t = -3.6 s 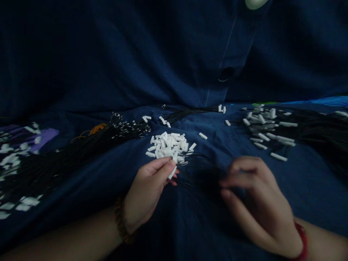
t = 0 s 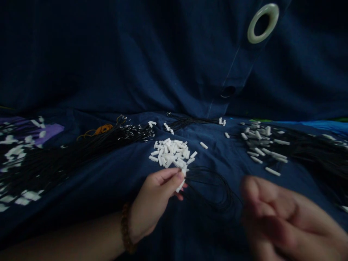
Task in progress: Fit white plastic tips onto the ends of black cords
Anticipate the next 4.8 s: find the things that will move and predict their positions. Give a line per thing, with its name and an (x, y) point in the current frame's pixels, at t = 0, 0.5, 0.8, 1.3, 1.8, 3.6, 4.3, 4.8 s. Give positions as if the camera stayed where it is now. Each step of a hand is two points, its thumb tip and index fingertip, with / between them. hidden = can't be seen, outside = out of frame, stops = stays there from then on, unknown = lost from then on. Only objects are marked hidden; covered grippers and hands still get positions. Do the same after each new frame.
looped black cord bundle with white connector: (182, 181) (190, 188) (192, 192) (193, 193) (195, 196) (182, 177) (191, 193) (191, 192)
left hand: (185, 173)/(190, 180) (193, 183)/(199, 187) (195, 187)/(201, 191) (195, 186)/(201, 191) (198, 191)/(204, 190) (186, 170)/(190, 177) (195, 187)/(199, 189) (195, 186)/(199, 188)

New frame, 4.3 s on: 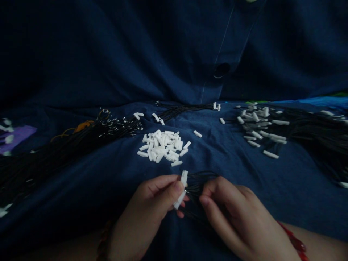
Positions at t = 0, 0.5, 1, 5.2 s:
looped black cord bundle with white connector: (182, 190) (182, 189) (184, 190) (300, 162)
right hand: (204, 199)/(204, 205) (204, 202)/(205, 208) (201, 200)/(201, 206) (201, 131)/(199, 124)

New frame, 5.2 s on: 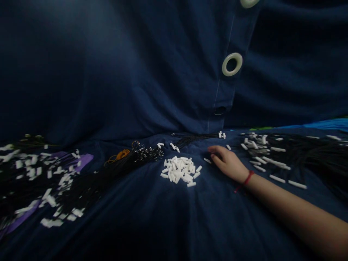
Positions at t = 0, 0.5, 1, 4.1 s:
right hand: (211, 157)/(209, 151) (216, 155)/(218, 149) (208, 160)/(207, 151) (185, 173)/(185, 167)

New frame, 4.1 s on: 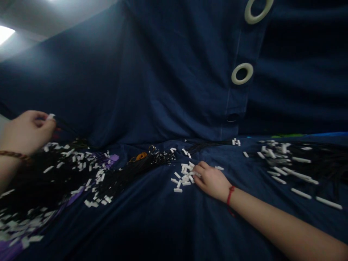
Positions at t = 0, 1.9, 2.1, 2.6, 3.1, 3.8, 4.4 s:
black cord bundle with white connector: hidden (180, 195) (181, 191) (186, 188) (190, 194) (188, 195) (191, 198)
small white plastic tip: hidden hidden hidden (213, 176) (197, 187) (198, 182) (195, 186)

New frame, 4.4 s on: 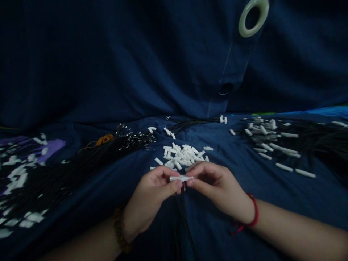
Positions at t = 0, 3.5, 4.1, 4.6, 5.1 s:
black cord bundle with white connector: (180, 196) (171, 188) (168, 193) (166, 192) (157, 198)
small white plastic tip: (186, 178) (172, 160) (173, 162) (168, 157) (166, 155)
left hand: (183, 180)/(181, 176) (167, 163)/(168, 158) (168, 164)/(169, 159) (162, 160)/(164, 155) (161, 158)/(162, 154)
right hand: (189, 182)/(188, 179) (201, 246)/(196, 243) (185, 195)/(181, 194) (202, 215)/(198, 214) outside

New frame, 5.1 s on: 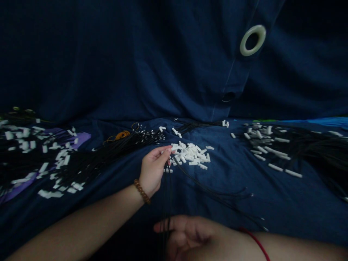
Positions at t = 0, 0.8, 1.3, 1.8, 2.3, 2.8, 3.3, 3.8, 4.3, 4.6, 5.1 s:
black cord bundle with white connector: (168, 178) (178, 167) (178, 170) (179, 167) (183, 175) (184, 176) (182, 177) (185, 176) (181, 178) stops
small white plastic tip: (175, 148) (175, 149) (178, 150) (178, 153) (187, 161) (189, 164) (183, 161) stops
left hand: (171, 149)/(172, 147) (171, 151)/(172, 148) (174, 153)/(174, 149) (174, 154)/(175, 151) (181, 165)/(181, 160) (183, 165)/(183, 162) (177, 162)/(178, 161) stops
right hand: outside/(152, 236) (213, 209)/(204, 209) unknown

